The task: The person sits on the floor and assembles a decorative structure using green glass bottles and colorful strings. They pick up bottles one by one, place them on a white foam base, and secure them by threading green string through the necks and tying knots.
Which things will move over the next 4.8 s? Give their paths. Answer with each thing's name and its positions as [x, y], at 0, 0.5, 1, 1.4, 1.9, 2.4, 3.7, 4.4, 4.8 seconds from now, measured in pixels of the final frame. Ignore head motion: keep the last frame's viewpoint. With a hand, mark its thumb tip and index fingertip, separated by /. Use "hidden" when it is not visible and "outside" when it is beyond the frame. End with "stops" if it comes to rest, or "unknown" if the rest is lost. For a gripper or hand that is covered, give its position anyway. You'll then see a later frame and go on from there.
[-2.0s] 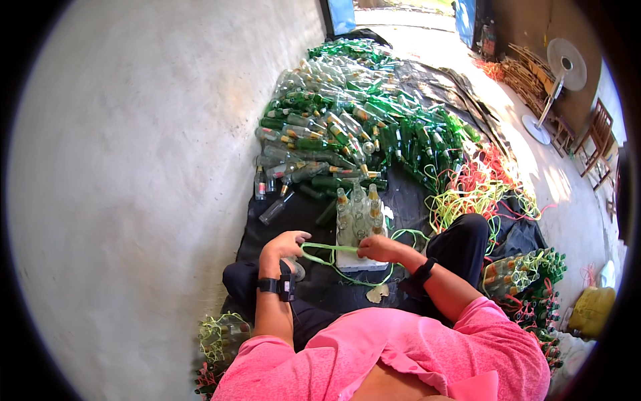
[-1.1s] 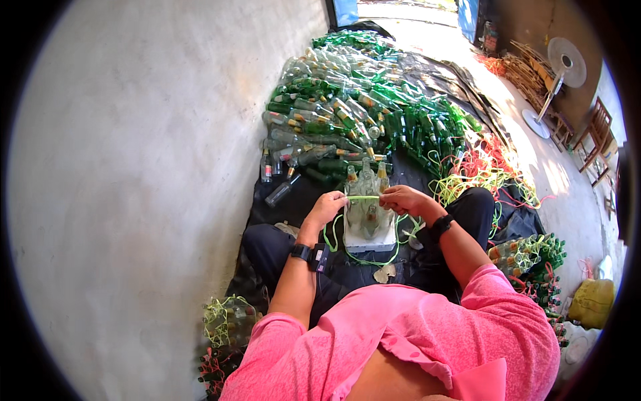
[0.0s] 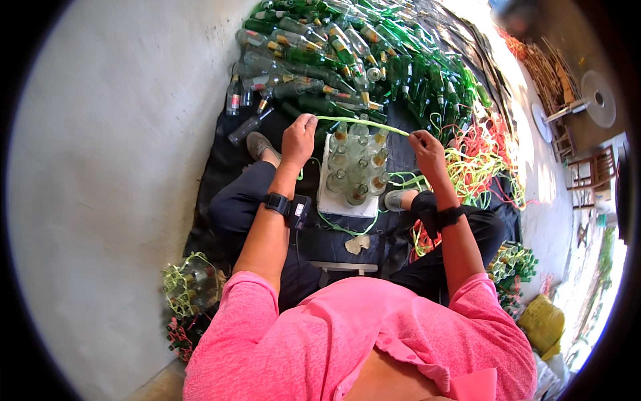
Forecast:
light green string: [363, 121] [351, 127] [355, 232] [365, 229] [344, 231] [343, 231] [366, 231] [349, 228] [345, 230]
left hand: [315, 118]/[314, 119] [312, 135]/[314, 136] [317, 157]/[322, 152] [314, 170]/[318, 164] [304, 193]/[310, 184] [308, 192]/[310, 182] [324, 192]/[324, 191] [332, 206]/[331, 208] [339, 212]/[338, 217]
right hand: [411, 138]/[411, 139] [387, 125]/[389, 128] [385, 154]/[383, 158] [382, 174]/[379, 177] [376, 178]/[374, 180] [375, 187]/[373, 188] [378, 205]/[377, 204] [365, 230]/[365, 227] [359, 235]/[360, 231]

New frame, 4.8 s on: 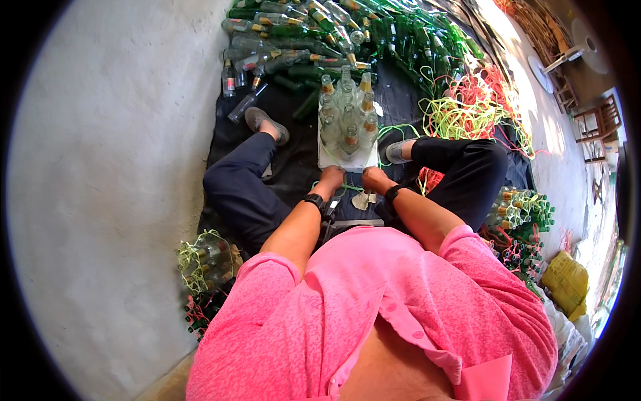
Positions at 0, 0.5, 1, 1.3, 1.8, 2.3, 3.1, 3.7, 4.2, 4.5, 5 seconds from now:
light green string: [353, 187] [347, 184] [356, 188] [365, 170] [364, 166] [357, 166] [353, 171] [364, 170] [360, 177] [361, 169] [363, 168]
left hand: [344, 169]/[344, 175] [337, 175]/[338, 176] [342, 191]/[340, 190] [355, 171]/[356, 174] [361, 166]/[362, 170] [358, 166]/[359, 168] [355, 170]/[357, 172] [358, 166]/[360, 169] [354, 170]/[352, 170] [357, 172]/[358, 165] [360, 170]/[360, 169]
right hand: [367, 192]/[368, 187] [365, 202]/[365, 198] [371, 181]/[374, 182] [365, 197]/[365, 194] [353, 194]/[352, 192] [361, 177]/[361, 175] [353, 186]/[352, 185] [370, 169]/[369, 165] [364, 175]/[365, 176] [364, 173]/[369, 176] [366, 162]/[366, 164]

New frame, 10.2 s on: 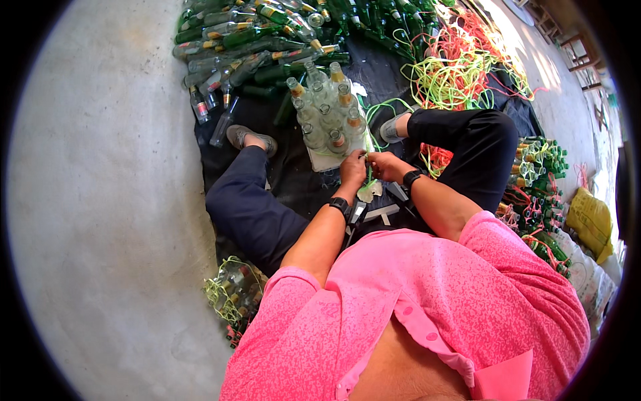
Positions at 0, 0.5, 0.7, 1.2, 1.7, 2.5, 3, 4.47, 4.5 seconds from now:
light green string: [367, 158] [369, 157] [366, 158] [364, 163] [363, 165] [358, 171] [356, 169] [348, 171] [349, 171]
left hand: [363, 156]/[364, 152] [365, 158]/[366, 155] [363, 157]/[362, 155] [363, 166]/[362, 166] [364, 172]/[366, 174] [358, 181]/[359, 185] [354, 188]/[355, 190] stops
right hand: [366, 157]/[367, 160] [368, 165]/[374, 164] [365, 169]/[370, 164] [363, 176]/[368, 173] [367, 164]/[370, 164] [360, 149]/[363, 153] [363, 190]/[357, 184] [342, 159]/[344, 164] [342, 159]/[344, 163]

